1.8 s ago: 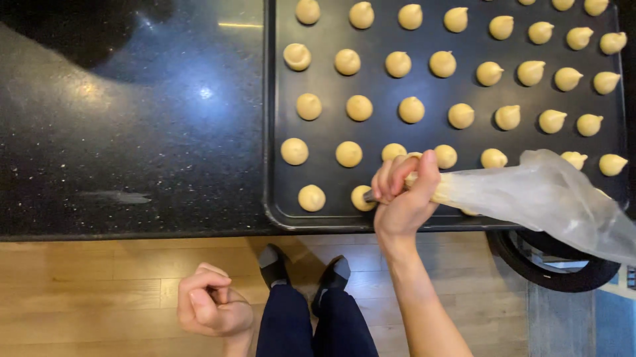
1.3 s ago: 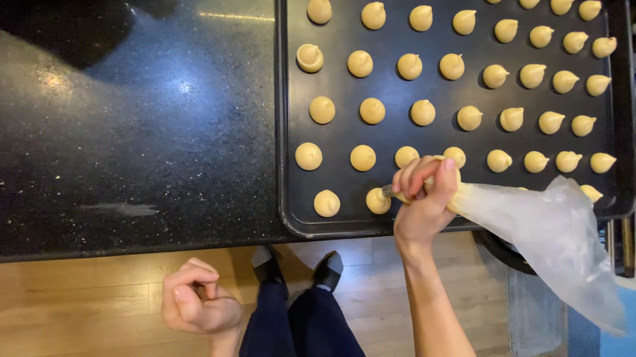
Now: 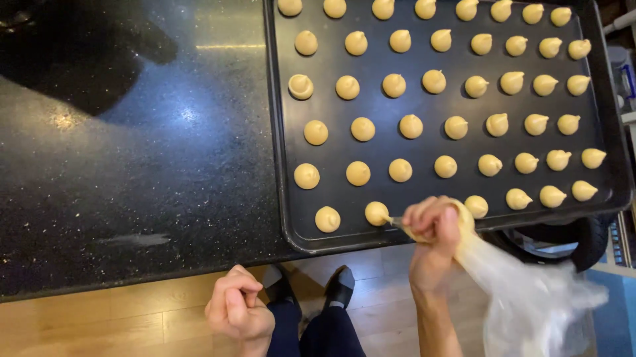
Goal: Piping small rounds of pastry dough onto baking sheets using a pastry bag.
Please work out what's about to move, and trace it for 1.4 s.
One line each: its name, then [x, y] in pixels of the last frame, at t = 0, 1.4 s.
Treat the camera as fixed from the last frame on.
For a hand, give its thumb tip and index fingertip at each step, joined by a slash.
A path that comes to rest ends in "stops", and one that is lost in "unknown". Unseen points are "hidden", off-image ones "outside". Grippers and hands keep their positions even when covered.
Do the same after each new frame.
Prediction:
clear plastic piping bag with metal tip: [489, 266] outside
left hand: [236, 288]/[258, 289] [262, 290]/[285, 287]
right hand: [441, 207]/[422, 230] [635, 174]/[589, 218]

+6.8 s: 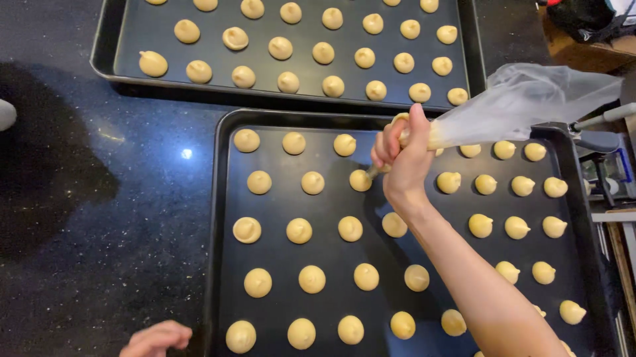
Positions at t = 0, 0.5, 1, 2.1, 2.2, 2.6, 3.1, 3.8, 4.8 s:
clear plastic piping bag with metal tip: [472, 121] [458, 122] [443, 170] [434, 115] [511, 139] outside outside outside outside
left hand: outside/[177, 338] [186, 349]/[191, 343] [179, 348]/[190, 350] [154, 338]/[198, 339] [158, 338]/[200, 344] outside outside outside outside
right hand: [416, 107]/[400, 156] [405, 108]/[392, 151] [403, 139]/[392, 175] [380, 71]/[347, 133] [481, 72]/[440, 140] outside outside outside outside

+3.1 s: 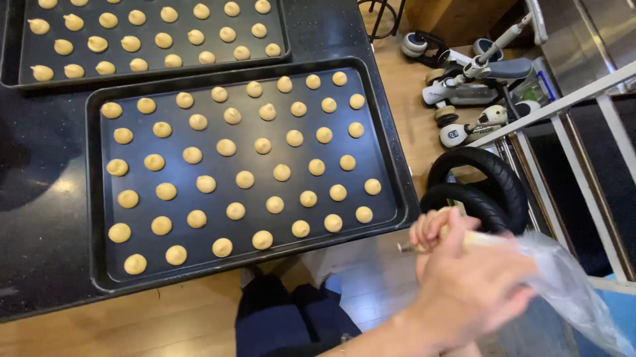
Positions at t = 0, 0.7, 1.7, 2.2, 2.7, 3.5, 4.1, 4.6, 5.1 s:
clear plastic piping bag with metal tip: [512, 256] [466, 111] [407, 124] [406, 116] [399, 114] [405, 151] [395, 171] [496, 188] [544, 274]
left hand: [532, 279]/[532, 271] [305, 213]/[316, 222] [289, 221]/[288, 241] [289, 224]/[287, 246] [288, 224]/[287, 246] [289, 224]/[286, 246] [288, 224]/[285, 246] [284, 235]/[300, 244] [549, 299]/[551, 296]
right hand: [468, 213]/[437, 235] [439, 82]/[420, 113] [400, 103]/[386, 130] [371, 108]/[367, 138] [363, 110]/[361, 139] [379, 126]/[370, 146] [372, 137]/[365, 156] [483, 156]/[470, 169] [514, 229]/[511, 230]

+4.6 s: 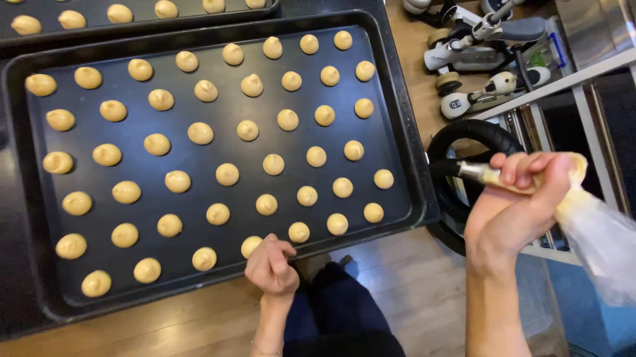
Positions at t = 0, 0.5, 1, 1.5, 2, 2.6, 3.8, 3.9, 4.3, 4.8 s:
clear plastic piping bag with metal tip: [576, 206] [596, 294] [610, 87] outside outside outside outside outside outside outside
left hand: [278, 254]/[298, 258] [607, 330]/[604, 321] [633, 55]/outside outside outside outside outside outside outside outside
right hand: [561, 160]/[535, 175] [558, 236]/[555, 237] [593, 109]/[573, 116] outside outside outside outside outside outside outside

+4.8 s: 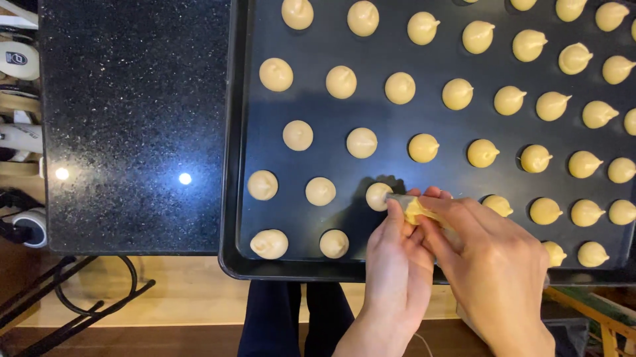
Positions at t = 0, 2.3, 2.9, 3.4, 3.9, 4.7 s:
clear plastic piping bag with metal tip: [422, 211] [412, 231] [485, 316] outside outside outside
left hand: [390, 201]/[420, 195] [341, 353]/[359, 338] [308, 341]/[313, 329] unknown
right hand: [430, 215]/[424, 202] [405, 232]/[406, 213] [497, 313]/[495, 280] outside outside outside

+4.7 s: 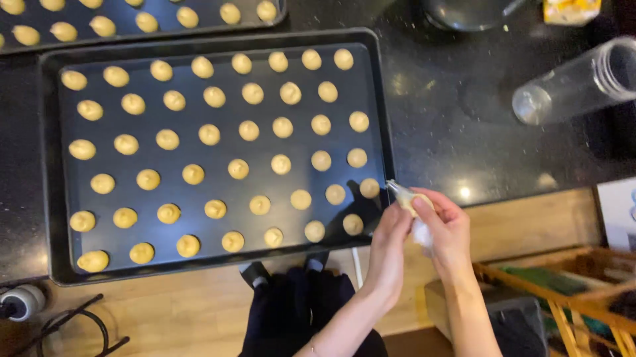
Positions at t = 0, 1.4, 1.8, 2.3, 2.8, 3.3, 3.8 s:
clear plastic piping bag with metal tip: [413, 210] [170, 186] [156, 217] [63, 199] outside outside outside
left hand: [409, 212]/[412, 198] [125, 204]/[153, 182] [114, 236]/[141, 210] [0, 209]/[36, 186] outside outside outside
right hand: [417, 202]/[413, 192] [170, 173]/[178, 170] [172, 200]/[180, 193] [93, 184]/[102, 182] outside outside outside

